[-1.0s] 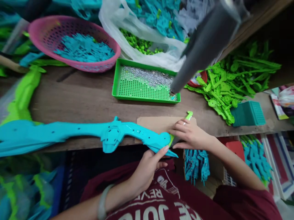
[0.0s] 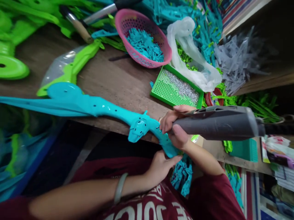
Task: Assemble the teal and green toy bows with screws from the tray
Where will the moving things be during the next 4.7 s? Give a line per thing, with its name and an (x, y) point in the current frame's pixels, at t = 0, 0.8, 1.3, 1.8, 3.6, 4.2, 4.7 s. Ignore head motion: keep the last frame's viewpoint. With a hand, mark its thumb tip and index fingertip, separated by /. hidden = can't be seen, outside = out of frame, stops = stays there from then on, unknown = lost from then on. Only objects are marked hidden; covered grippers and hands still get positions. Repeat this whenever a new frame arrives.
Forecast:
teal toy bow with green and clear tips: (139, 127) (141, 128) (141, 128) hidden (141, 127) (148, 125) (147, 121)
gray electric screwdriver: (216, 123) (214, 113) (204, 139) hidden (220, 134) (275, 98) (275, 98)
right hand: (170, 126)/(174, 107) (171, 123)/(175, 107) (157, 133)/(163, 120) unknown

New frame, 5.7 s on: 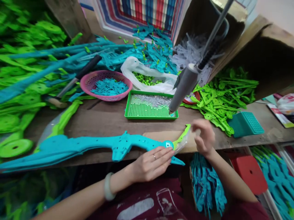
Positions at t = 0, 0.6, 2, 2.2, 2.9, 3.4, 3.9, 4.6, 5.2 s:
teal toy bow with green and clear tips: (121, 145) (123, 147) (127, 146) (128, 145) (128, 147) (126, 148) (127, 147) stops
gray electric screwdriver: (184, 87) (187, 79) (205, 117) (209, 133) (185, 96) (175, 80) (190, 89) (184, 103) (166, 82)
left hand: (166, 165)/(173, 164) (160, 115)/(164, 111) (164, 149)/(168, 145) (163, 147)/(170, 143) (164, 148)/(170, 142) (164, 145)/(168, 138) (162, 145)/(167, 139) (162, 146)/(167, 139) (159, 147)/(166, 140)
right hand: (192, 142)/(189, 122) (173, 87)/(177, 81) (189, 125)/(192, 111) (186, 143)/(190, 127) unknown

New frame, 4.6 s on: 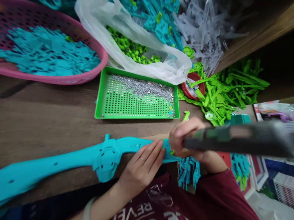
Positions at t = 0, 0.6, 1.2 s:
gray electric screwdriver: (237, 139) (189, 71) (213, 159)
left hand: (158, 159)/(165, 150) (154, 162)/(164, 151) (153, 167)/(161, 157)
right hand: (185, 153)/(175, 134) (162, 80)/(165, 73) (168, 171)/(169, 143)

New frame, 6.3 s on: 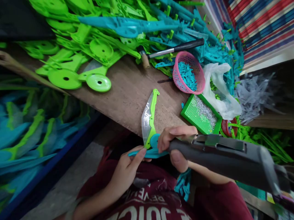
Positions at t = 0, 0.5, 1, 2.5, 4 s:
teal toy bow with green and clear tips: (158, 147) (160, 151) (192, 160) (188, 154) (191, 158)
gray electric screwdriver: (223, 159) (217, 150) (268, 134) stops
left hand: (149, 148)/(151, 157) (149, 150)/(151, 157) (150, 157)/(151, 144) (157, 155)/(156, 162) (142, 148)/(142, 146)
right hand: (172, 159)/(173, 134) (178, 166)/(171, 148) unknown

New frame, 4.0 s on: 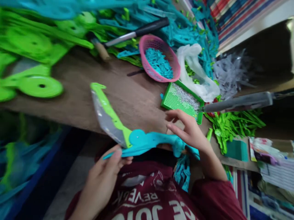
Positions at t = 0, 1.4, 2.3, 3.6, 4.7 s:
teal toy bow with green and clear tips: (178, 145) (187, 142) (177, 139) (168, 152) (181, 140)
left hand: (121, 149)/(126, 147) (125, 144)/(123, 142) (131, 148)/(132, 149) (142, 167)/(133, 174) (135, 147)/(132, 147)
right hand: (167, 126)/(164, 117) (182, 144)/(181, 134) (177, 113)/(179, 99) (132, 114)/(137, 121) (233, 106)/(222, 97)

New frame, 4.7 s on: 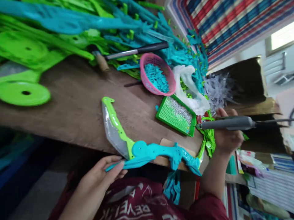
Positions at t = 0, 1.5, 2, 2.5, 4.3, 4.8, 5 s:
teal toy bow with green and clear tips: (175, 155) (176, 154) (175, 156) (187, 163) (166, 156) (171, 157) (172, 158)
gray electric screwdriver: (226, 123) (217, 127) (182, 203) (263, 131) (230, 126) stops
small hammer with black grip: (133, 52) (133, 52) (133, 52) (133, 52) (128, 37) (140, 89) (127, 100)
left hand: (126, 163)/(121, 162) (122, 156)/(121, 182) (122, 161)/(122, 183) unknown
right hand: (223, 124)/(214, 114) (197, 120)/(200, 109) (111, 201)/(126, 185) (225, 122)/(221, 112) (108, 42)/(106, 46) (130, 98)/(118, 76) (123, 105)/(114, 86)

